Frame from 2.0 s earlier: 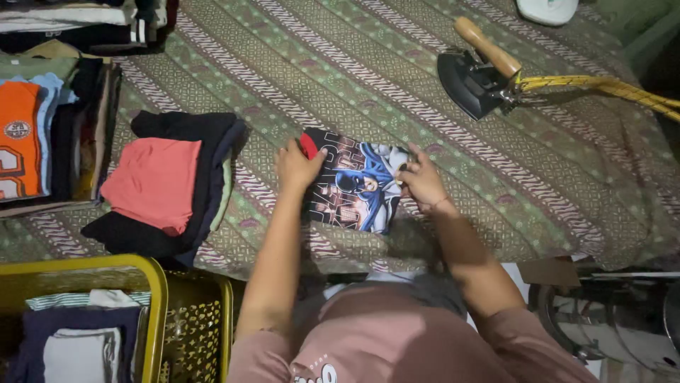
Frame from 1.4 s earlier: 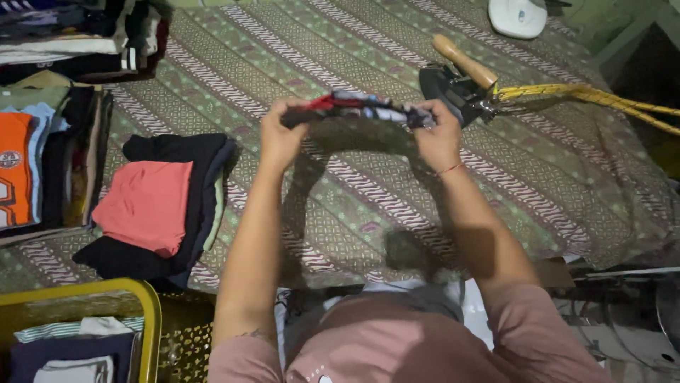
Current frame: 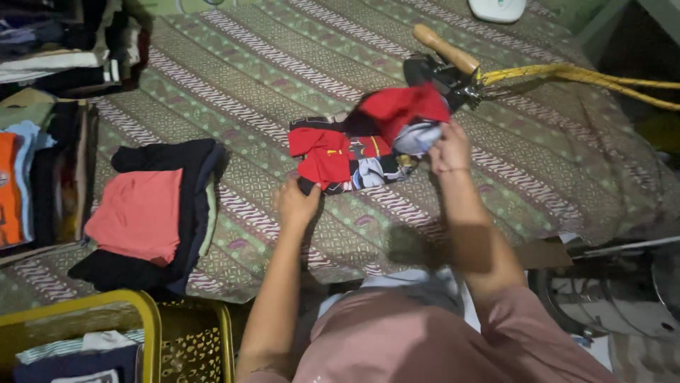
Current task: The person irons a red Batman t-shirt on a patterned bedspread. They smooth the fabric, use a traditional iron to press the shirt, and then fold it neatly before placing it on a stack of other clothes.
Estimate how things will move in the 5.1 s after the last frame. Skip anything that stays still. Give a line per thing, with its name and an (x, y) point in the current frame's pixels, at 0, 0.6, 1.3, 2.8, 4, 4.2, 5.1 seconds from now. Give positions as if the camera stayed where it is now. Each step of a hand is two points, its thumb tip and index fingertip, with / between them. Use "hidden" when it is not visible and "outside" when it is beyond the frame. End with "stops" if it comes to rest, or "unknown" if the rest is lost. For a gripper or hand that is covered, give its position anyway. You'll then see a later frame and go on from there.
red and black Batman t-shirt: (361, 149) (389, 180) (382, 190) (382, 173) (376, 179) (379, 178) (388, 175)
left hand: (318, 186)/(299, 180) (312, 214)/(300, 199) (297, 179)/(289, 179) (323, 171)/(319, 159) (312, 146)/(302, 145) (312, 148)/(302, 146) (349, 145)/(345, 135)
right hand: (446, 127)/(447, 120) (474, 187)/(488, 172) (442, 157)/(451, 152) (477, 123)/(481, 110) (415, 135)/(416, 117) (433, 127)/(440, 118) (471, 122)/(477, 121)

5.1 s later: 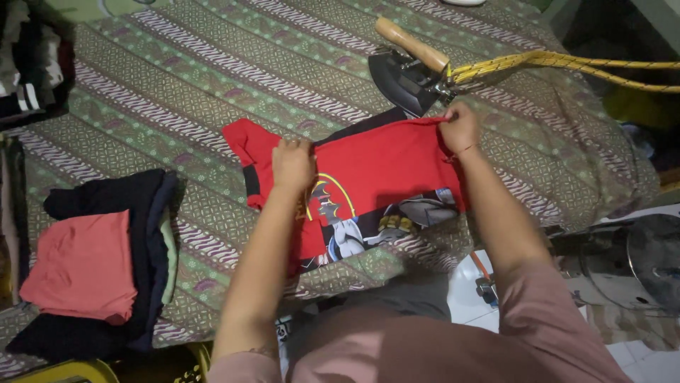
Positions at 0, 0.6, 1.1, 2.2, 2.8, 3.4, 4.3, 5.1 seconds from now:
red and black Batman t-shirt: (359, 186) (357, 183) (360, 178) (356, 193) (349, 201) (284, 150) (295, 142) (298, 139)
left hand: (313, 159)/(307, 148) (321, 150)/(319, 144) (321, 132)/(319, 135) (282, 215)/(272, 208) (249, 169)/(241, 168) (223, 177)/(193, 159) (216, 240)/(203, 233) (221, 190)/(201, 188)
right hand: (442, 120)/(448, 119) (435, 115)/(441, 108) (436, 124)/(439, 118) (450, 187)/(455, 188) (370, 133)/(378, 123) (334, 126)/(331, 105) (399, 155)/(405, 137) (384, 185)/(381, 169)

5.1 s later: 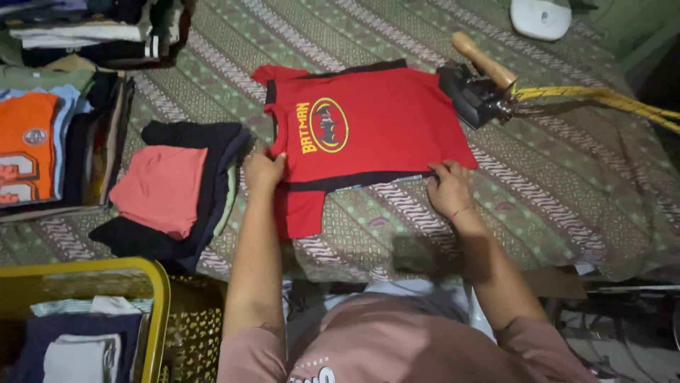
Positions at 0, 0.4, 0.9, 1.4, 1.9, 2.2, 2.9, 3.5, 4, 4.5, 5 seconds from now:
red and black Batman t-shirt: (361, 126) (356, 130) (355, 126) (351, 131) (350, 129) (357, 127) (353, 129) (343, 133) (337, 131) (337, 132) (348, 135)
left hand: (285, 157)/(269, 153) (264, 157)/(257, 156) (279, 186)/(273, 183) (271, 208)/(261, 209) (282, 176)/(263, 177) (285, 156)/(267, 151) (274, 153)/(269, 154) (250, 150)/(245, 150) (252, 186)/(252, 180) (259, 188)/(240, 192) (267, 187)/(265, 187)
right hand: (430, 182)/(431, 167) (428, 185)/(428, 177) (435, 178)/(433, 172) (434, 180)/(434, 178) (434, 183)/(432, 175) (429, 182)/(426, 171) (428, 170)/(431, 168) (415, 186)/(414, 174) (433, 175)/(431, 169) (435, 174)/(443, 173) (451, 162)/(461, 152)

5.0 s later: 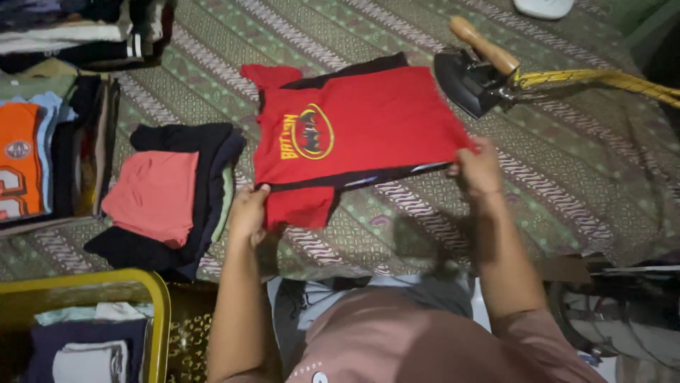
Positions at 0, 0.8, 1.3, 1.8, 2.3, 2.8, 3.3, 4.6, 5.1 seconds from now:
red and black Batman t-shirt: (348, 128) (354, 153) (348, 153) (355, 154) (344, 138) (344, 130) (340, 127) (339, 126) (351, 143)
left hand: (266, 185)/(264, 185) (258, 128)/(249, 132) (260, 110)/(250, 112) (249, 110)/(245, 115) (248, 87)/(240, 99) (258, 141)/(250, 144) (263, 176)/(254, 182) (262, 126)/(246, 122) (272, 112)/(267, 100)
right hand: (456, 153)/(466, 142) (381, 206)/(378, 189) (397, 105)/(393, 97) (398, 72)/(394, 67) (388, 48)/(393, 44) (398, 107)/(396, 95) (452, 156)/(461, 149) (418, 104)/(423, 99) (389, 80)/(391, 72)

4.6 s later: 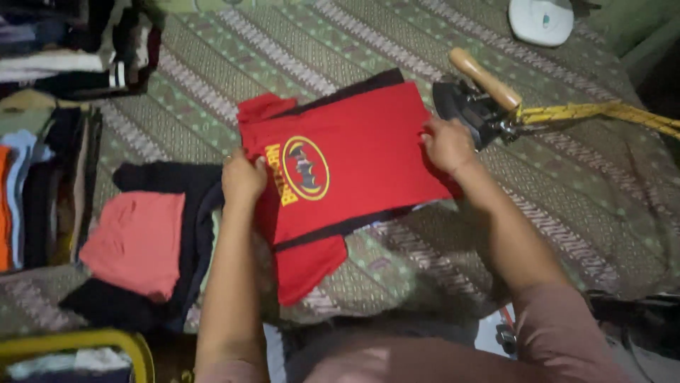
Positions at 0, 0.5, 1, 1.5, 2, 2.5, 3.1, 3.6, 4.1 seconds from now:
red and black Batman t-shirt: (342, 160) (353, 173) (348, 168) (347, 164) (348, 172) (346, 165) (344, 165) (339, 157) (346, 156)
left hand: (261, 161)/(245, 156) (272, 142)/(266, 130) (256, 115)/(232, 115) (236, 97)/(223, 93) (291, 116)/(285, 109) (284, 118)/(275, 111) (276, 120)/(263, 111) (342, 204)/(324, 173) (329, 206)/(307, 182)
right hand: (423, 138)/(428, 132) (392, 108)/(393, 99) (402, 73)/(403, 62) (396, 70)/(398, 70) (397, 65)/(399, 65) (393, 78)/(391, 73) (399, 62)/(401, 61) (427, 168)/(440, 165) (452, 187)/(466, 183)

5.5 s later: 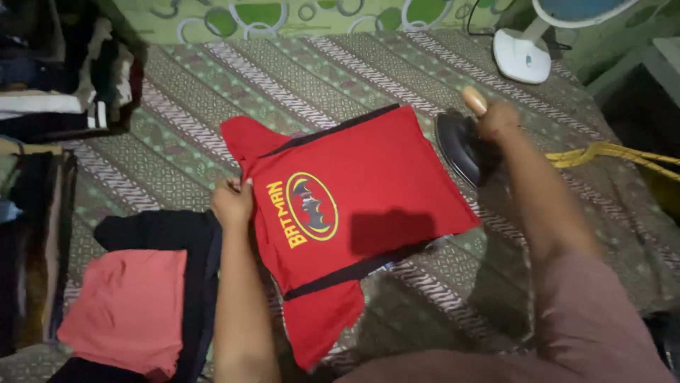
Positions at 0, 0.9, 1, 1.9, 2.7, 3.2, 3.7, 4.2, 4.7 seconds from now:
red and black Batman t-shirt: (348, 197) (324, 198) (321, 202) (351, 199) (335, 210) stops
iron with wooden handle: (475, 140) (435, 206) (437, 206) (428, 179) (408, 187) (391, 157) (380, 150) (328, 161) (259, 184)
left hand: (248, 181)/(238, 186) (394, 122)/(386, 111) (395, 125)/(388, 118) (383, 94)/(384, 78) (232, 189)/(221, 199) (229, 190)/(222, 197) (233, 180)/(225, 196) (226, 178)/(224, 182) (249, 265)/(229, 263)
right hand: (476, 118)/(488, 114) (429, 178)/(432, 191) (430, 166)/(432, 190) (427, 155)/(426, 161) (404, 176)/(401, 169) (391, 127)/(391, 129) (383, 135)/(379, 129) (327, 140)/(318, 138) (246, 160)/(237, 159)

